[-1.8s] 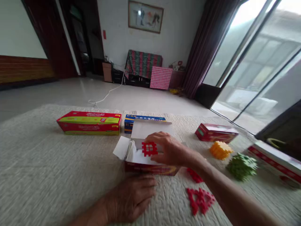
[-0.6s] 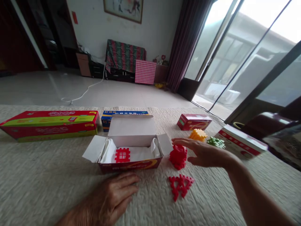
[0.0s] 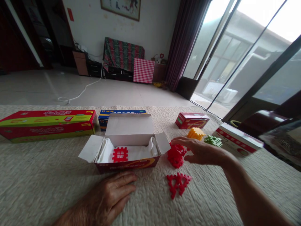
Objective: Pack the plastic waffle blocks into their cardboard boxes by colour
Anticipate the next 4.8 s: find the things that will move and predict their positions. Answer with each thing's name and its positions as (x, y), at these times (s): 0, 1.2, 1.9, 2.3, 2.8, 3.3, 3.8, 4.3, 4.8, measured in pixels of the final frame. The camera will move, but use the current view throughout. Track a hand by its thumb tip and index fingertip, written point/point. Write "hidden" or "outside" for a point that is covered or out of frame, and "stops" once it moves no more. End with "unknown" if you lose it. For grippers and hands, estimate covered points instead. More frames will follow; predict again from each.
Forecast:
red square waffle block with opening: (178, 149) (130, 143) (137, 153) stops
solid red square waffle block: hidden hidden hidden (174, 147) (174, 145) (173, 128) (128, 143) (120, 154) (120, 154)
right hand: (189, 155)/(171, 145) (131, 154)/(123, 139) (151, 141)/(147, 135) (179, 144)/(172, 138) (179, 146)/(168, 143) (174, 136)/(170, 126) (131, 150)/(123, 143) (127, 142)/(124, 135) (179, 153)/(170, 140)

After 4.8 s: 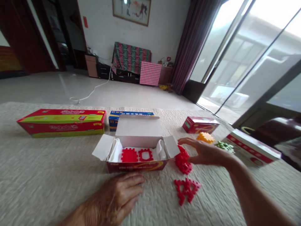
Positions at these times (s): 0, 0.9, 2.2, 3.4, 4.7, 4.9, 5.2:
red square waffle block with opening: (182, 154) (183, 143) (145, 154) stops
solid red square waffle block: hidden hidden hidden (180, 159) (183, 142) (164, 136) (134, 148)
right hand: (188, 158)/(178, 145) (181, 148)/(177, 145) (147, 150)/(141, 156) (163, 134)/(157, 135) (186, 147)/(181, 143) (169, 145)/(164, 134) (139, 153)/(134, 146)

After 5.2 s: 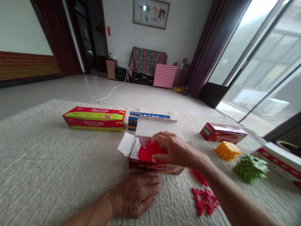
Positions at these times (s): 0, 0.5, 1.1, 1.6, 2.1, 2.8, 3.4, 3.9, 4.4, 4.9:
solid red square waffle block: (152, 148) (147, 150) (146, 155) stops
red square waffle block with cutouts: hidden hidden (202, 167) (201, 164) (205, 143) (167, 150) (162, 155) stops
red square waffle block with cutouts: hidden hidden hidden hidden hidden hidden (202, 168) (201, 166) (207, 157) (163, 148)
left hand: (155, 196)/(161, 197) (155, 196)/(160, 198) (155, 196)/(163, 196) (151, 194)/(162, 194) (154, 195)/(164, 195) (155, 196)/(163, 194) (152, 195)/(163, 193) (149, 194)/(163, 194) (150, 195)/(164, 194) (154, 196)/(161, 196)
right hand: (157, 154)/(152, 147) (151, 156)/(147, 151) (195, 148)/(190, 145) (208, 166)/(196, 159) (207, 150)/(202, 141) (173, 157)/(167, 151) (203, 141)/(198, 139) (206, 169)/(197, 161) (211, 163)/(204, 155) (167, 156)/(162, 149)

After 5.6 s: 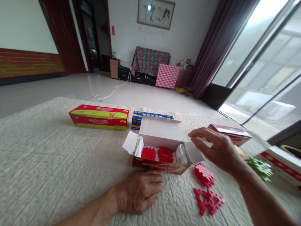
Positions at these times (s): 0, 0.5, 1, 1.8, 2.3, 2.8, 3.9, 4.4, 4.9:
solid red square waffle block: (204, 171) (204, 171) (204, 171) (171, 148) (166, 152) stops
red square waffle block with opening: hidden hidden hidden hidden (206, 175) hidden (203, 175) (210, 170) (158, 148)
left hand: (157, 195)/(164, 196) (152, 192)/(164, 193) (152, 193)/(165, 193) (156, 194)/(165, 192) (156, 194)/(165, 192) (157, 194)/(165, 193) (152, 193)/(164, 192) (156, 194)/(165, 194) (157, 194)/(164, 195)
right hand: (194, 138)/(191, 137) (214, 180)/(200, 162) (210, 177)/(198, 165) (172, 156)/(167, 143) (181, 149)/(176, 140) (174, 154)/(168, 158) (216, 184)/(197, 169) (219, 177)/(207, 160) (165, 157)/(156, 144)

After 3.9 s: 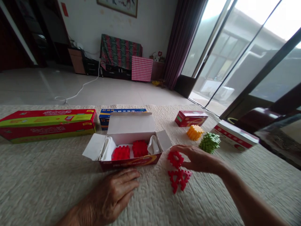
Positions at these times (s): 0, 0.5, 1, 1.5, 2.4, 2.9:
red square waffle block with opening: (175, 158) (180, 151) (130, 144) (122, 152) stops
red square waffle block with opening: hidden (174, 160) (174, 160) (174, 160) (176, 157) (181, 140)
right hand: (185, 163)/(170, 154) (187, 156)/(177, 144) (136, 153)/(126, 141) (134, 147)/(128, 142) (182, 162)/(168, 149) (182, 146)/(176, 134)

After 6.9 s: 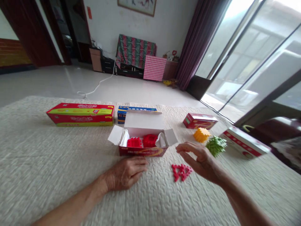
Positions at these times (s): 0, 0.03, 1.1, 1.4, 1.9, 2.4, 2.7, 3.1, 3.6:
red triangular waffle block: (185, 171) (185, 171) (187, 172) (192, 171) (159, 131) (153, 136) (157, 134) (154, 136) hidden
right hand: (182, 153)/(177, 152) (183, 157)/(178, 156) (187, 175)/(183, 166) (189, 172)/(187, 162) (159, 133)/(154, 128) (155, 138)/(147, 134) (159, 135)/(152, 131) (152, 140)/(148, 135) (153, 138)/(150, 135)

